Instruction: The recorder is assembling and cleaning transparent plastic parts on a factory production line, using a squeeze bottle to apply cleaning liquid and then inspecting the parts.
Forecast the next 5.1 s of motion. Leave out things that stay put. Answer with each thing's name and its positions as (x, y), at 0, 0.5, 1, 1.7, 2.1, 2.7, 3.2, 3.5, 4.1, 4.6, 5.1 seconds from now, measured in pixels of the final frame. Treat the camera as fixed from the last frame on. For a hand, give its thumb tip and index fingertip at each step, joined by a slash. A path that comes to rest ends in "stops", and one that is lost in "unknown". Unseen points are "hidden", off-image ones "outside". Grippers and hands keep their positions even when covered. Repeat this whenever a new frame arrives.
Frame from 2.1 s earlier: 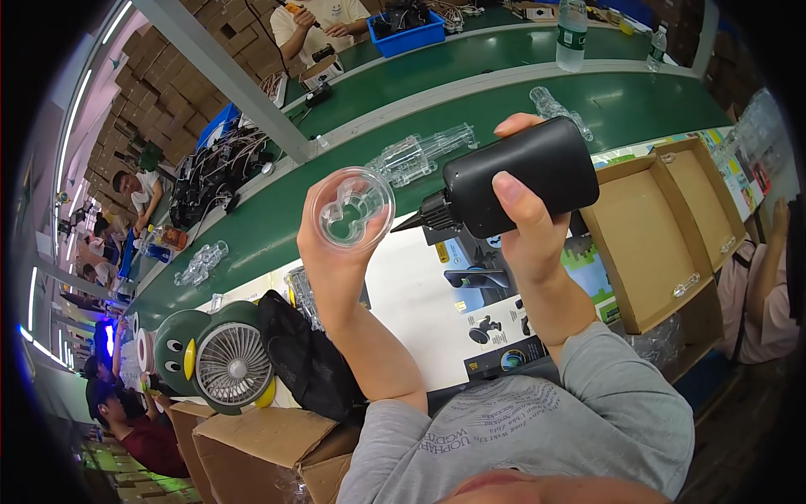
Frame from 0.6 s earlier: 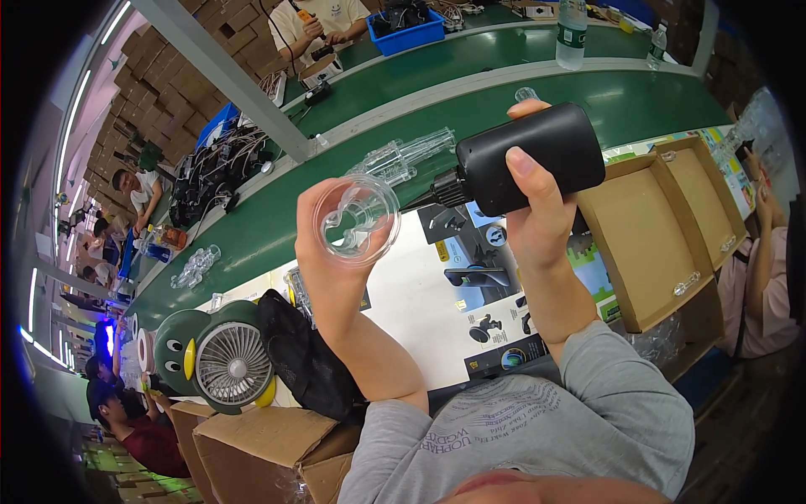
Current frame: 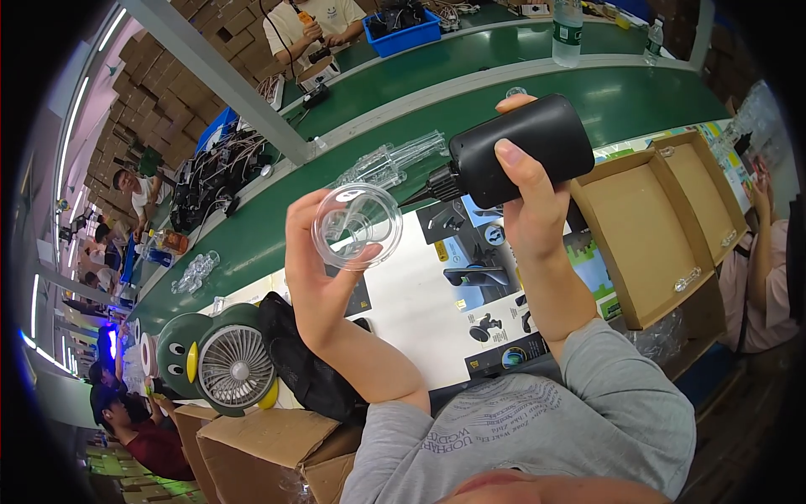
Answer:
black squeeze bottle: (516, 154) (509, 158) (515, 155) (514, 161) (508, 173) (510, 178) (512, 178) (516, 177) (515, 180) (514, 177) (402, 199)
clear plastic figure legs with round rim: (356, 227) (350, 217) (359, 229) (367, 268) (373, 292) (381, 310) (395, 315) (406, 317) (414, 313) (418, 306) (275, 238)
left hand: (381, 245)/(338, 207) (354, 237)/(315, 193) (349, 241)/(335, 195) (343, 266)/(345, 218) (348, 280)/(365, 238) (359, 287)/(393, 268) (380, 291)/(408, 277) (391, 290)/(417, 282) (403, 291)/(427, 281) (407, 284)/(428, 275) (240, 231)/(247, 218)
right hand: (504, 145)/(509, 106) (497, 157)/(497, 113) (510, 150)/(500, 110) (508, 162)/(494, 115) (495, 185)/(480, 129) (502, 195)/(479, 136) (504, 196)/(481, 134) (508, 195)/(484, 133) (508, 199)/(481, 134) (504, 193)/(484, 125) (393, 205)/(375, 184)

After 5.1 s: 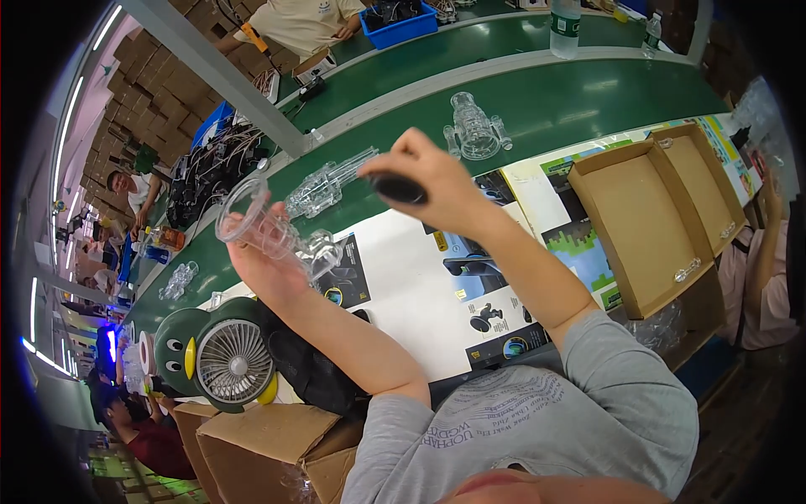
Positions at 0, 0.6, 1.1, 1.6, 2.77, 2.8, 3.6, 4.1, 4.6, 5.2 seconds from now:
black squeeze bottle: (399, 188) (387, 245) (387, 252) stops
clear plastic figure legs with round rim: (271, 231) (304, 200) (408, 159) (463, 140) (469, 114) (466, 109) (390, 237) (391, 226) (394, 176) (385, 201)
clear plastic figure torso with arms: (475, 130) (475, 130) (475, 130) (475, 130) (408, 98) (394, 95) (301, 205) (271, 253) stops
left hand: (236, 224)/(242, 211) (273, 194)/(262, 196) (378, 166)/(343, 149) (365, 169)/(334, 146) (360, 169)/(334, 147) (352, 168)/(326, 148) (260, 208)/(278, 185) (201, 301)/(198, 256) (198, 302)/(196, 257) (194, 308)/(198, 264)
right hand: (391, 195)/(372, 173) (396, 244)/(367, 224) (392, 161)/(389, 145) (462, 126)/(460, 134) (470, 107)/(454, 106) (465, 103)/(449, 99) (407, 241)/(374, 211) (419, 247)/(385, 191) (395, 223)/(397, 149) (402, 212)/(382, 166)

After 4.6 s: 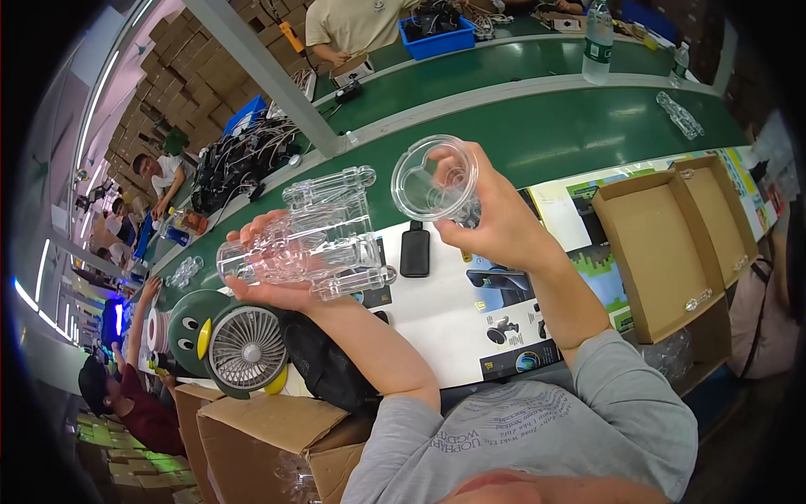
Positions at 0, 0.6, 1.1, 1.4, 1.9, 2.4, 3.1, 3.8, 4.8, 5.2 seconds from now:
clear plastic figure legs with round rim: (437, 183) (442, 200) (455, 210) (462, 208) (462, 206) (459, 212) (204, 341) (206, 355) (240, 336) (187, 364)
clear plastic figure torso with arms: (306, 243) (307, 244) (328, 242) (332, 242) (333, 241) (331, 244) (311, 330) (300, 350) (301, 333) (210, 359)
left hand: (228, 280)/(231, 237) (225, 285)/(233, 243) (231, 292)/(239, 239) (232, 295)/(234, 236) (232, 294)/(233, 236) (230, 301)/(231, 241) (288, 427)/(215, 340) (264, 432)/(212, 338) (276, 415)/(218, 315) (383, 273)/(275, 241)
right hand: (434, 227)/(443, 158) (438, 218)/(426, 172) (437, 232)/(424, 195) (433, 230)/(420, 195) (433, 229)/(420, 188) (431, 237)/(415, 195) (428, 271)/(414, 232) (432, 275)/(418, 255) (441, 261)/(427, 243) (466, 232)/(433, 175)

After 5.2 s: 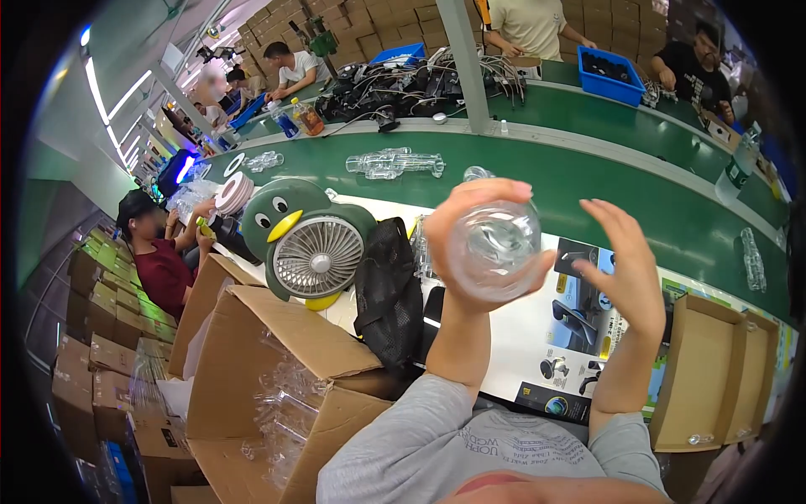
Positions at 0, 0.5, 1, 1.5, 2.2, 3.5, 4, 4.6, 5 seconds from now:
clear plastic figure legs with round rim: (494, 239) (477, 190) (493, 171) (557, 183) (523, 171) stops
clear plastic figure torso with arms: (494, 249) (558, 193) (583, 181) (613, 208) (599, 200) stops
clear plastic figure legs with round rim: (422, 248) (422, 248) (422, 248) (422, 248) (422, 248) (549, 201) (565, 216) (578, 221) (535, 189)
left hand: (555, 262)/(484, 178) (568, 218)/(595, 163) (556, 201)/(545, 138) (435, 159)/(430, 143) (305, 271)/(295, 269) (542, 229)/(532, 173) (557, 242)/(556, 184) (576, 249)/(579, 192) (555, 221)/(544, 166)
right hand: (589, 266)/(593, 204) (568, 236)/(600, 174) (605, 191)/(621, 170) (638, 214)/(647, 216) (490, 224)/(484, 200) outside outside outside outside

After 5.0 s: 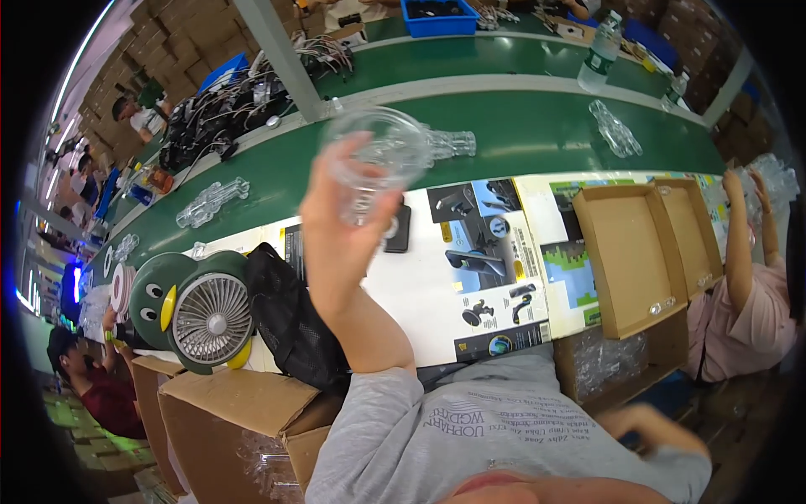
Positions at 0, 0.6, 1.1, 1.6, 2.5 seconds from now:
black squeeze bottle: (398, 228) (387, 236) (433, 185) (626, 158) (667, 175)
clear plastic figure legs with round rim: (373, 161) (242, 215) (252, 190) (390, 149) (412, 170)
left hand: (401, 190)/(366, 139) (268, 208)/(214, 181) (280, 188)/(228, 159) (432, 170)/(381, 124) (442, 156)/(393, 129)
right hand: (590, 452)/(581, 443) (403, 228)/(374, 225) (426, 212)/(420, 161) (585, 154)/(584, 122) (571, 197)/(581, 150)

